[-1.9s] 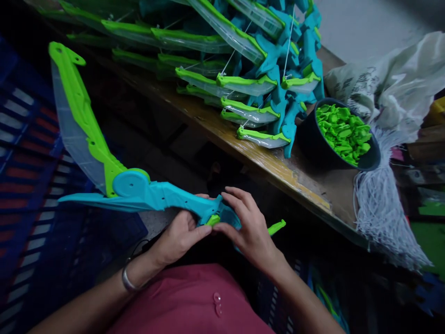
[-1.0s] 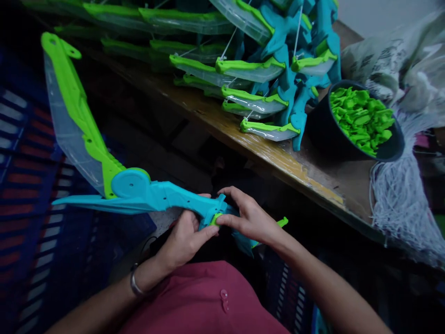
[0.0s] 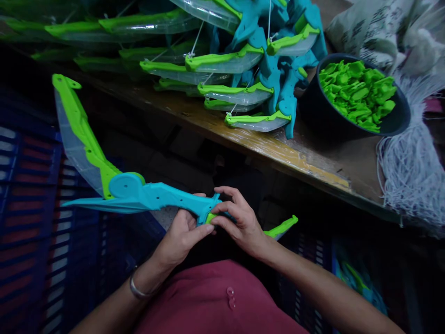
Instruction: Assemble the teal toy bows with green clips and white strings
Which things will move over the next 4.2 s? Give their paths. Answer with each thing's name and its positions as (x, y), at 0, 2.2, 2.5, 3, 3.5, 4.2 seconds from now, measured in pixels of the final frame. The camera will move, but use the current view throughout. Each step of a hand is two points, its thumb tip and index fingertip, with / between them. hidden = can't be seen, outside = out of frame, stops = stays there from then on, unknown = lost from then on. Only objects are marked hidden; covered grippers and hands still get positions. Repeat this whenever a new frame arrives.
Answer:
teal toy bow with green limbs: (206, 209) (213, 207) (219, 211) (219, 217) (217, 214) (215, 214)
green plastic clip: hidden hidden (284, 171) (222, 228) (217, 224) (216, 222)
left hand: (215, 222)/(200, 191) (211, 192)/(214, 196) (219, 215)/(219, 217) (218, 227)/(220, 223) stops

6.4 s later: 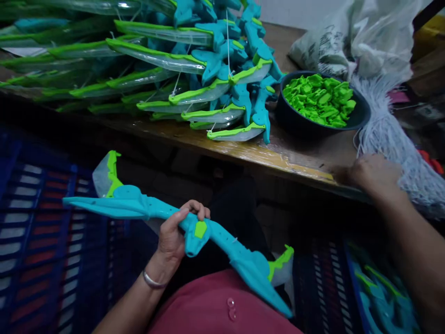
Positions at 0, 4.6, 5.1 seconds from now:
teal toy bow with green limbs: (196, 232) (165, 223) (230, 231)
green plastic clip: (200, 229) (165, 230) (229, 239)
white string: hidden (266, 205) (258, 212)
left hand: (189, 210)/(198, 209) (156, 207)/(159, 188) (113, 205)/(146, 187)

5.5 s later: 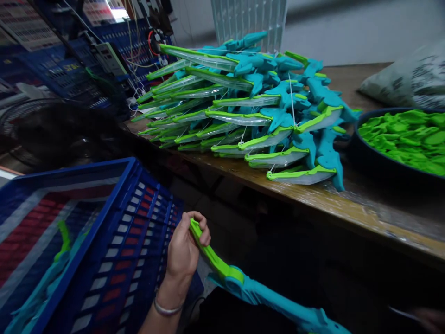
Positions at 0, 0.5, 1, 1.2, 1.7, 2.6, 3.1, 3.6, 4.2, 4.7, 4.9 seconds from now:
teal toy bow with green limbs: (316, 321) (215, 290) (281, 326) (280, 321) (331, 318) (343, 321) (351, 325) (352, 324) (354, 323) (350, 318) (349, 317)
green plastic clip: hidden hidden hidden hidden (335, 331) (349, 333) outside outside outside outside (358, 333)
white string: (327, 300) (303, 332) (283, 327) (284, 324) (330, 279) (338, 281) (345, 285) (372, 286) (326, 273) (323, 270) (322, 270)
left hand: (190, 211)/(202, 218) (185, 263)/(193, 268) (178, 275)/(189, 274) (180, 263)/(194, 263) (204, 237)/(216, 239) (223, 246)/(227, 252) (223, 246)/(229, 254) unknown

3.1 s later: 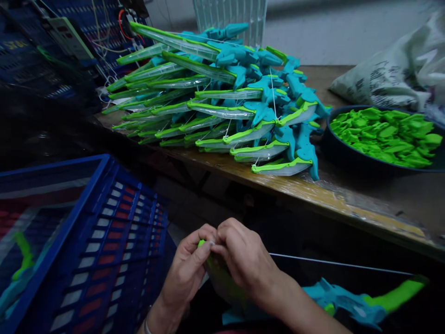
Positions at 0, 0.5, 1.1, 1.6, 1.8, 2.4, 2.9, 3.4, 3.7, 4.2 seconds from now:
teal toy bow with green limbs: (325, 297) (326, 296) (328, 294) (324, 291) (323, 290) (319, 286) (319, 286) (319, 282) stops
green plastic clip: (330, 309) (332, 308) (336, 307) (332, 304) (330, 303) (326, 298) (327, 297) (326, 293) stops
white string: (320, 263) (343, 262) (304, 254) (302, 252) (301, 252) (295, 248) (298, 248) (298, 248) (298, 247) (294, 248)
right hand: (214, 244)/(218, 253) (240, 216)/(238, 236) (221, 249)/(231, 244) (223, 252)/(237, 254) (224, 253)/(237, 255) (222, 258)/(234, 260) (240, 248)/(231, 249) (239, 247)/(234, 254) (236, 245)/(239, 253) (238, 252)/(230, 245)

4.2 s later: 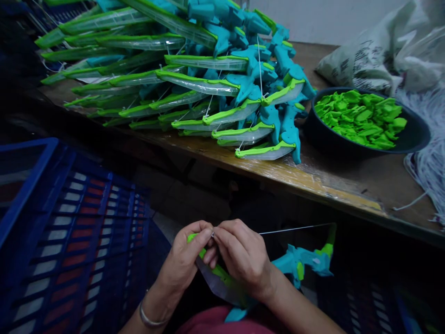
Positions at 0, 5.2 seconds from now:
teal toy bow with green limbs: (293, 263) (332, 47)
right hand: (219, 240)/(211, 234) (364, 88)/(369, 85)

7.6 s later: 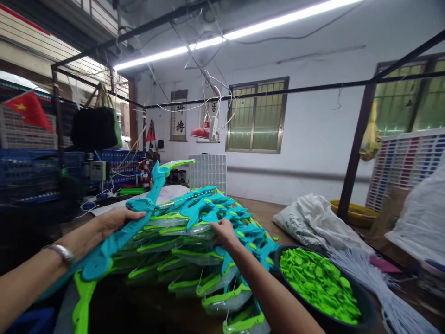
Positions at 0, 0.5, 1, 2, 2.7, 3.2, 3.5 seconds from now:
teal toy bow with green limbs: (141, 207) (133, 218) (120, 238) outside outside outside outside
green plastic clip: hidden hidden (208, 275) outside outside outside outside
right hand: (209, 221)/(210, 225) (209, 215)/(214, 221) (206, 284)/(203, 261) outside outside outside outside

